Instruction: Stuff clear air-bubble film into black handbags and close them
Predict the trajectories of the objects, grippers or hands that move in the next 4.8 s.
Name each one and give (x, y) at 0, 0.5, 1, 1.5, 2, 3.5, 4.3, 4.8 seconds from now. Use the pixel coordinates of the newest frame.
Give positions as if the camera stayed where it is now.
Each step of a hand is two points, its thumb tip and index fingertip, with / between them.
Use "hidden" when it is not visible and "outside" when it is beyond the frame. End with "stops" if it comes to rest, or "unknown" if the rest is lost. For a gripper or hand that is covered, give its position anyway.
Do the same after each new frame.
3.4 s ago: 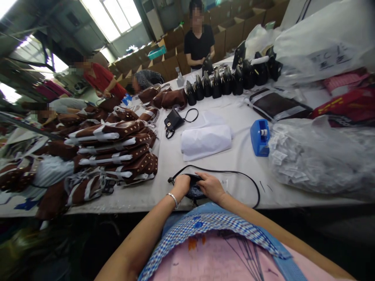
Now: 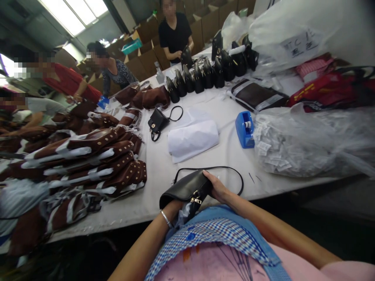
black handbag with long buckled strap: (189, 190) (185, 190) (182, 190) (172, 199) (168, 192) (158, 192) (159, 194) (160, 196)
clear air-bubble film: (185, 212) (184, 205) (183, 196) (185, 201) (183, 196) (172, 190) stops

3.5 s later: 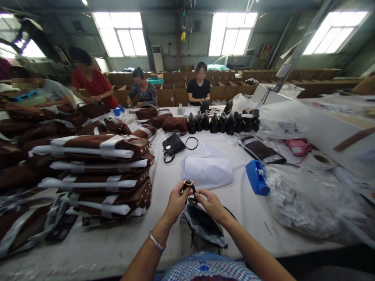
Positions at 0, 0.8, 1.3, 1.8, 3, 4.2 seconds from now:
black handbag with long buckled strap: (203, 222) (203, 226) (206, 228) (209, 228) (205, 221) (206, 216)
left hand: (192, 187)/(193, 183) (180, 185)/(181, 186) (201, 198)/(200, 198) (206, 196)/(204, 191) (202, 193)/(198, 197) (197, 188)/(197, 188)
right hand: (196, 194)/(194, 196) (220, 209)/(222, 217) (212, 192)/(211, 201) (200, 198)/(202, 205) (214, 192)/(212, 201) (212, 200)/(212, 208)

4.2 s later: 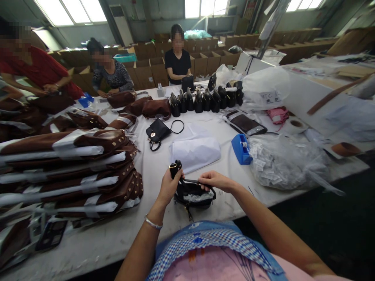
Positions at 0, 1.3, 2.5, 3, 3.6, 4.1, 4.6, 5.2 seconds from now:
black handbag with long buckled strap: (194, 195) (194, 191) hidden hidden (195, 185) (197, 193) (197, 194) (194, 193)
white paper strip: hidden hidden hidden (191, 124) (206, 148) (205, 167) (200, 165) (194, 169)
right hand: (198, 180)/(199, 186) (205, 167)/(204, 163) (200, 135)/(195, 135) (191, 127)/(190, 129) (203, 142)/(207, 148) (205, 164)/(208, 171) (204, 166)/(201, 169) (194, 170)/(191, 169)

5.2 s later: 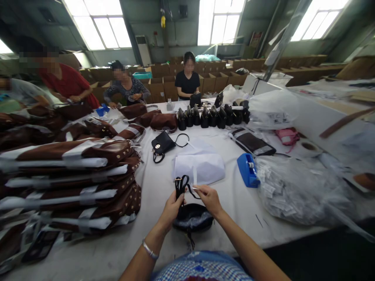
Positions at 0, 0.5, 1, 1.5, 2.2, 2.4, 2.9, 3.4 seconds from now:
white paper strip: (195, 189) (185, 189) (202, 180) (188, 200) (191, 194) (189, 194) (187, 197) hidden
white paper strip: (195, 175) (193, 178) (176, 183) (157, 190) stops
left hand: (185, 193)/(186, 191) (184, 188)/(184, 187) (178, 186)/(177, 185) (186, 197)/(188, 194) (177, 192)/(178, 192) (177, 193)/(177, 195) (180, 197)/(182, 195) (182, 202)/(186, 190)
right hand: (195, 190)/(192, 188) (187, 192)/(184, 188) (204, 183)/(198, 184) (188, 195)/(186, 202) (199, 205)/(194, 199) (198, 205)/(193, 197) (189, 203)/(186, 192) (180, 199)/(179, 198)

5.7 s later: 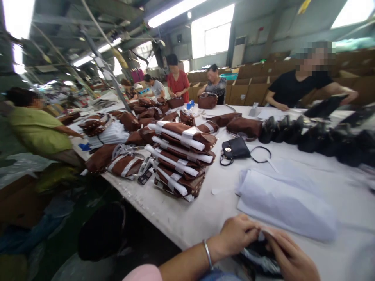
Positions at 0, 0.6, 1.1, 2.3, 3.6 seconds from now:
black handbag with long buckled strap: (261, 256) (256, 247) (261, 249) (255, 249) (268, 255)
white paper strip: (261, 233) (256, 222) (259, 225) (254, 227) (256, 222)
left hand: (258, 232)/(262, 233) (256, 220)/(256, 217) (255, 224)/(261, 224) (256, 213)/(252, 210) (256, 244)/(260, 249)
right hand: (266, 239)/(263, 233) (261, 226)/(257, 233) (264, 228)/(256, 233) (261, 241)/(258, 242) outside/(295, 280)

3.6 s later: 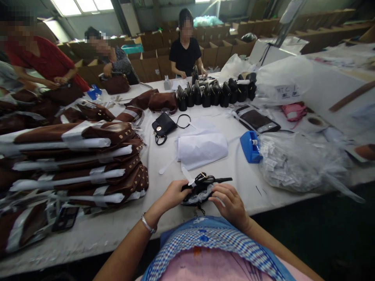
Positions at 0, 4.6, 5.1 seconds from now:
black handbag with long buckled strap: (198, 192) (203, 196) (204, 199)
clear air-bubble film: (200, 196) (202, 204) (203, 207)
left hand: (191, 191)/(195, 191) (203, 193)/(201, 190) (199, 195)/(199, 195)
right hand: (213, 199)/(211, 195) (208, 207)/(206, 208) (211, 206)/(210, 208)

